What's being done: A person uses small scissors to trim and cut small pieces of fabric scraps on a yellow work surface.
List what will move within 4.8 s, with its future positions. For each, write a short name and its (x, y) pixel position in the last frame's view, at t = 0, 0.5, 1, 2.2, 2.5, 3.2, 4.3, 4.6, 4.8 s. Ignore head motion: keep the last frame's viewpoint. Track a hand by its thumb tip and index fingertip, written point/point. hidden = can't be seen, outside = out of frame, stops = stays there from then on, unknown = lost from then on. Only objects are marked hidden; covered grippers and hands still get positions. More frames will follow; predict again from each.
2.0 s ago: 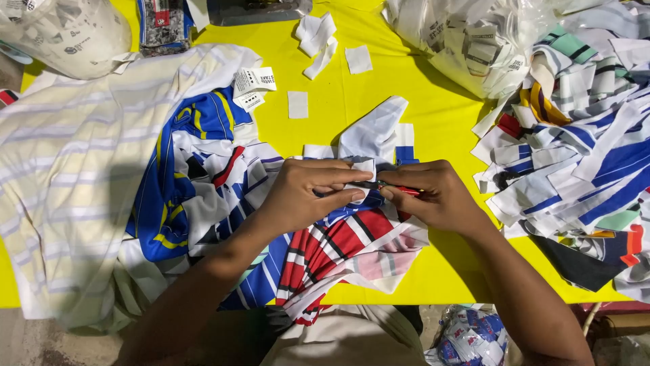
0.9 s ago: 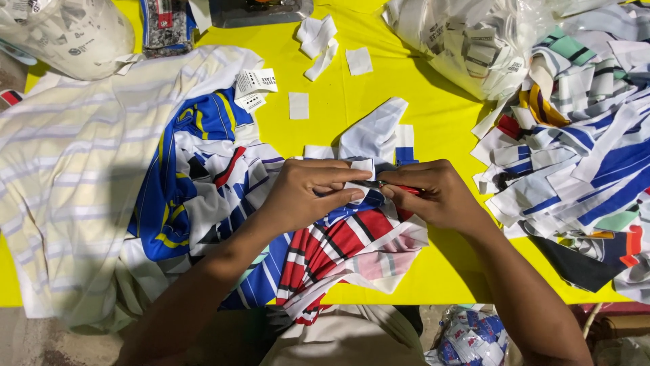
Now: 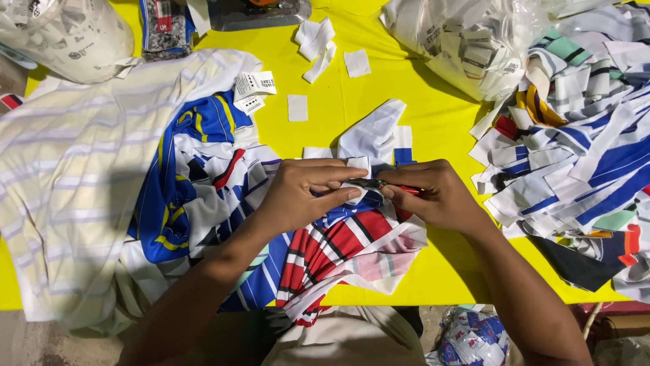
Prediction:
small thread snips: (382, 185) (409, 161) (398, 155) (419, 182) (412, 184) (405, 183) (402, 171) stops
long blue fabric strip: (352, 200) (331, 168) (341, 179) (368, 189) (372, 201) (368, 200) (363, 191) (363, 185) (362, 181)
small white fabric label: (357, 167) (328, 145) (355, 163) (390, 174) (382, 179) (380, 179) (365, 168) (364, 165) (364, 161)
left hand: (356, 192)/(365, 173) (340, 166)/(332, 153) (333, 165)/(343, 174) (374, 200)/(376, 181) (373, 214)/(373, 211) (369, 198)/(358, 196) (369, 196)/(376, 183) (361, 190)/(368, 172) (357, 189)/(366, 165)
right hand: (390, 188)/(371, 177) (412, 172)/(396, 156) (403, 171)/(391, 150) (388, 184)/(388, 188) (385, 186)/(386, 194) (379, 189)/(379, 188) (384, 176)/(376, 168) (390, 183)/(376, 168) (397, 182)/(380, 165)

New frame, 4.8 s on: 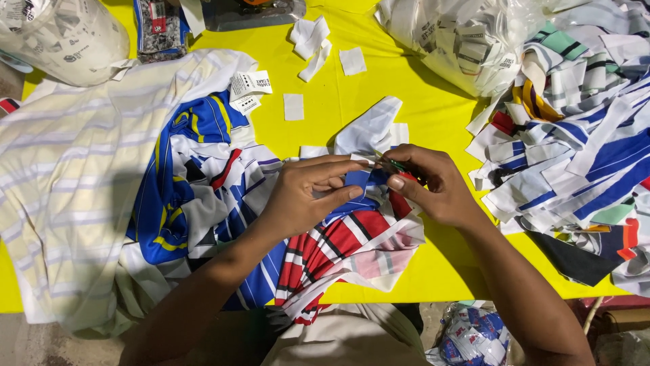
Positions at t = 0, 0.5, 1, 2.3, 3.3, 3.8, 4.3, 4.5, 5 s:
small thread snips: (396, 166) (399, 169) (399, 170) (398, 175) (392, 184) stops
small white fabric label: (363, 160) (365, 161) (357, 174) (343, 162) (355, 162) stops
left hand: (355, 188)/(364, 164) (355, 187)/(364, 159) (344, 175)/(359, 183) (349, 175)/(354, 159) (357, 186)/(366, 163) stops
right hand: (395, 180)/(379, 163) (398, 179)/(381, 163) (398, 179)/(382, 164) (390, 183)/(377, 170) (382, 191)/(364, 177) stops

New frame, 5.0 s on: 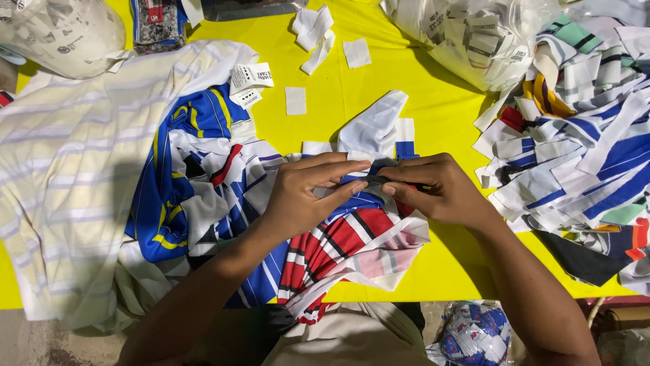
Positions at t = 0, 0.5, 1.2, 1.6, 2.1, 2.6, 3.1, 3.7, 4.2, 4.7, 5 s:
small white fabric label: (360, 160) (362, 161) (363, 162) (363, 163) (365, 164) (367, 166) (368, 165) (370, 166) (354, 143) (357, 147) (349, 139)
left hand: (361, 184)/(372, 161) (364, 185)/(375, 164) (365, 188)/(376, 166) (366, 187)/(377, 164) (368, 187)/(377, 169) (367, 190)/(378, 168) (368, 190)/(379, 169) (369, 191)/(380, 169) (353, 175)/(361, 143) (355, 174)/(369, 149) (344, 160)/(358, 142)
right hand: (385, 185)/(366, 171) (381, 187)/(363, 173) (381, 190)/(363, 172) (379, 188)/(363, 173) (379, 190)/(361, 174) (377, 190)/(357, 176) (378, 191)/(359, 176) (378, 191)/(360, 178) (398, 172)/(375, 167) (358, 199)/(370, 181) (360, 190)/(364, 179)

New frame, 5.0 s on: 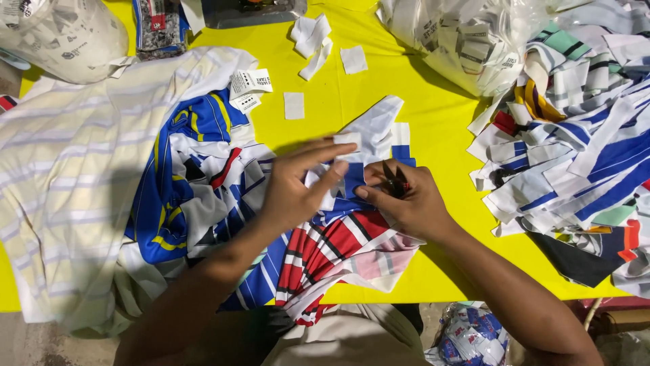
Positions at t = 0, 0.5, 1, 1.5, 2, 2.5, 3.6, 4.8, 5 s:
small thread snips: (396, 181) (396, 184) (403, 180) (418, 155) (394, 184) (428, 184) (410, 182) (411, 176) (411, 177)
long blue fabric strip: (353, 181) (358, 184) (366, 180) (378, 167) (327, 142) (331, 188) (338, 190) (336, 190) (334, 194)
small white fabric label: (346, 141) (305, 111) (303, 106) stops
left hand: (342, 162)/(355, 145) (305, 112)/(313, 106) (302, 101)/(313, 90) (384, 189)/(385, 193) (304, 103)/(312, 107) (278, 136)/(269, 125) (353, 193)/(344, 196) (334, 199)/(340, 195) (338, 205)/(342, 196)
right hand: (357, 193)/(361, 181) (363, 188)/(364, 180) (371, 185)/(372, 178) (387, 151)/(378, 156) (359, 201)/(384, 215) (394, 203)/(387, 201) (382, 208)/(379, 194) (386, 192)/(382, 187) (385, 192)/(382, 187)

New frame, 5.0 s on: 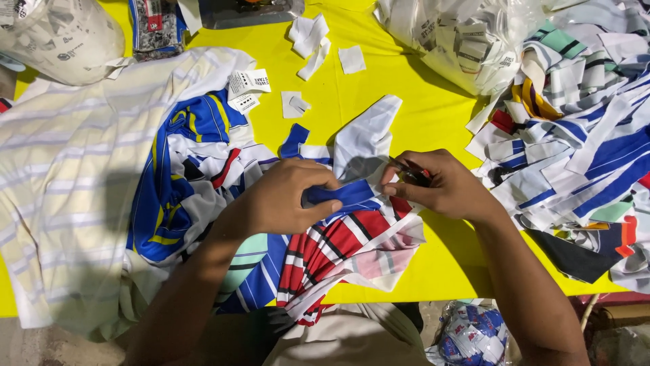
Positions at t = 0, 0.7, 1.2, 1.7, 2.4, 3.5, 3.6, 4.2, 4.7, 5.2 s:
small thread snips: (412, 175) (411, 183) (412, 183) (409, 173) (390, 182) (393, 187) stops
small white fabric label: (392, 177) (365, 179) (365, 179) (349, 164) (354, 165) (359, 171) stops
left hand: (339, 205)/(343, 195) (364, 193)/(369, 167) (363, 202)/(375, 205) (358, 182)/(369, 172) (361, 189)/(372, 171) (362, 191)/(375, 177) stops
right hand: (386, 191)/(384, 186) (379, 193)/(375, 188) (382, 189)/(372, 184) (393, 183)/(376, 174) (376, 193)/(364, 184) (378, 190)/(358, 183) stops

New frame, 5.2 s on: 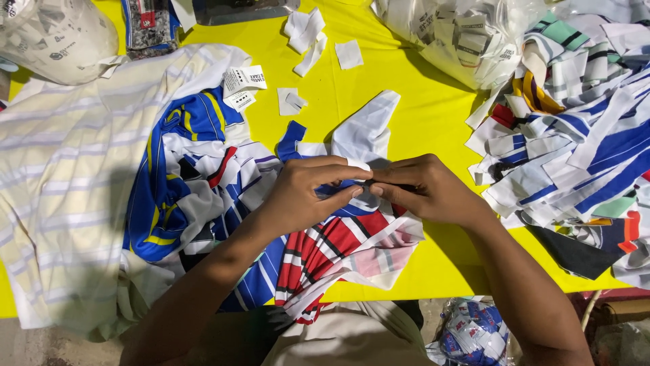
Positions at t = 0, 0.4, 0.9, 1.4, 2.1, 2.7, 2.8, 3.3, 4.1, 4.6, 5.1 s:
left hand: (361, 188)/(373, 175) (361, 187)/(375, 173) (360, 186)/(375, 173) (361, 186)/(376, 173) (361, 186)/(376, 173) (362, 187)/(375, 173) (364, 188)/(377, 174) (363, 188)/(377, 176) (366, 191)/(381, 177) (367, 191)/(384, 171) (368, 191)/(384, 165)

